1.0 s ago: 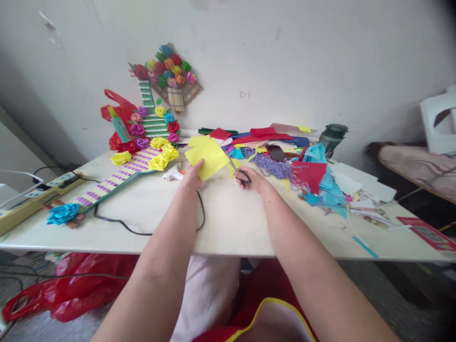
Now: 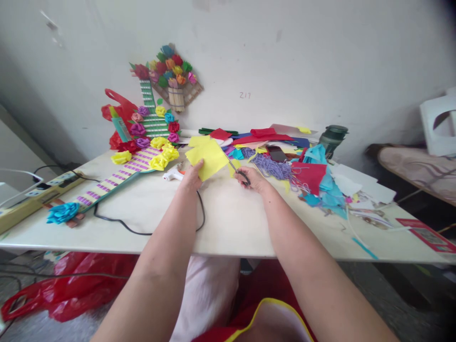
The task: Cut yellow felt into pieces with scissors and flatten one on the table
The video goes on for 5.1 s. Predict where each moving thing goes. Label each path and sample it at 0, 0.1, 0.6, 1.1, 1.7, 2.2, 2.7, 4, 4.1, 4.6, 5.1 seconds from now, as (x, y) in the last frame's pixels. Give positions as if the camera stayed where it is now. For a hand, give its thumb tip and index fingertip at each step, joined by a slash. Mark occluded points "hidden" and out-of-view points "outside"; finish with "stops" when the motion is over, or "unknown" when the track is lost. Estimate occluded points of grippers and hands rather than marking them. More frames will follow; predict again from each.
yellow felt square: (208, 160) (208, 160) (210, 161) (210, 161) (212, 161) (213, 161) (213, 161) (215, 163) stops
left hand: (205, 159)/(202, 154) (205, 159)/(202, 154) (206, 161)/(206, 156) (207, 161)/(206, 156) (208, 162)/(207, 158) (208, 162)/(208, 158) (208, 162)/(208, 158) (211, 163)/(211, 158) stops

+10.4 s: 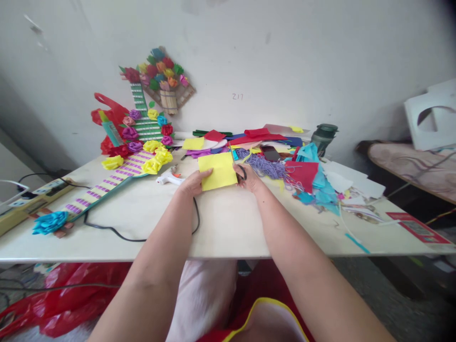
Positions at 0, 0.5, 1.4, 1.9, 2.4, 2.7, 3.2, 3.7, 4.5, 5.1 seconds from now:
yellow felt square: (217, 171) (217, 171) (204, 158) stops
black-handled scissors: (240, 172) (238, 171) (229, 178) (234, 169) stops
left hand: (214, 172)/(217, 168) (213, 171)/(216, 166) (200, 161)/(199, 155) stops
right hand: (232, 165)/(235, 173) (230, 165)/(236, 172) (230, 182)/(234, 173) (230, 173)/(232, 170) (233, 169)/(233, 174) (232, 170)/(235, 176) stops

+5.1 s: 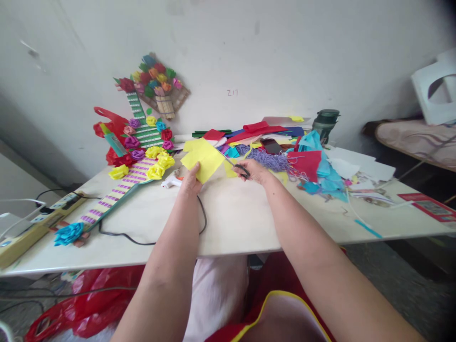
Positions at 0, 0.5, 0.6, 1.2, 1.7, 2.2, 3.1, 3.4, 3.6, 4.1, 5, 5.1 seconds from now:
yellow felt square: (202, 160) (202, 160) (202, 160) (208, 158) (216, 157) (222, 161) (223, 168) stops
black-handled scissors: (235, 167) (234, 170) (232, 173) (232, 185) stops
left hand: (199, 163)/(197, 157) (198, 163)/(195, 157) (199, 163)/(195, 157) (204, 162)/(205, 158) (213, 161)/(214, 156) (209, 162)/(210, 157) (216, 167)/(217, 165) stops
right hand: (232, 169)/(238, 173) (232, 175)/(238, 174) (230, 179)/(237, 177) (225, 165)/(225, 171) (224, 161)/(226, 165) (226, 162)/(228, 163) (230, 163)/(236, 166) (233, 162)/(238, 167) (233, 161)/(235, 164) (231, 164)/(235, 165) stops

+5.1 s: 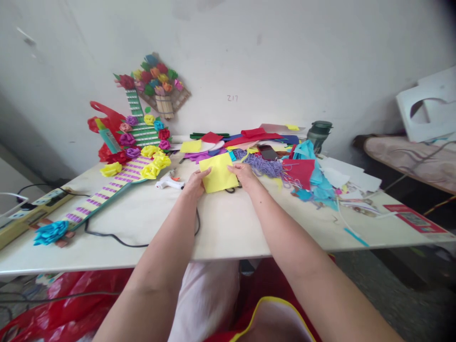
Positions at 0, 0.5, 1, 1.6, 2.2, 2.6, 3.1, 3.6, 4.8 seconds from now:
yellow felt square: (219, 173) (222, 176) (220, 184) (220, 189) (218, 185) (215, 182) (215, 182) (217, 185) (216, 186)
black-handled scissors: (231, 190) (231, 190) (231, 190) (231, 190) (231, 190) (229, 187) (232, 180) (233, 173) (220, 181)
left hand: (212, 169)/(213, 168) (212, 166)/(206, 156) (220, 171)/(218, 170) (218, 177)/(220, 176) (213, 172)/(214, 172) (208, 169)/(210, 169) (206, 170)/(209, 168) (210, 173)/(213, 171) (209, 173)/(211, 173)
right hand: (226, 166)/(231, 171) (226, 168)/(231, 172) (223, 173)/(231, 177) (221, 178)/(233, 180) (233, 171)/(234, 176) (229, 185)/(232, 181) (235, 182)/(234, 177) (234, 174)/(235, 176) (231, 179)/(236, 183)

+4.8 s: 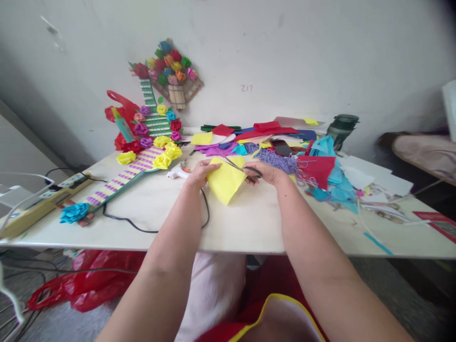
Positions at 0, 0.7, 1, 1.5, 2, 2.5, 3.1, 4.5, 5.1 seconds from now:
right hand: (242, 173)/(248, 177) (240, 175)/(246, 176) (239, 174)/(244, 176) (240, 174)/(247, 176) (238, 175)/(245, 175) (237, 174)/(244, 175) (236, 176)/(237, 172) (234, 174)/(235, 172) (233, 176)/(233, 172)

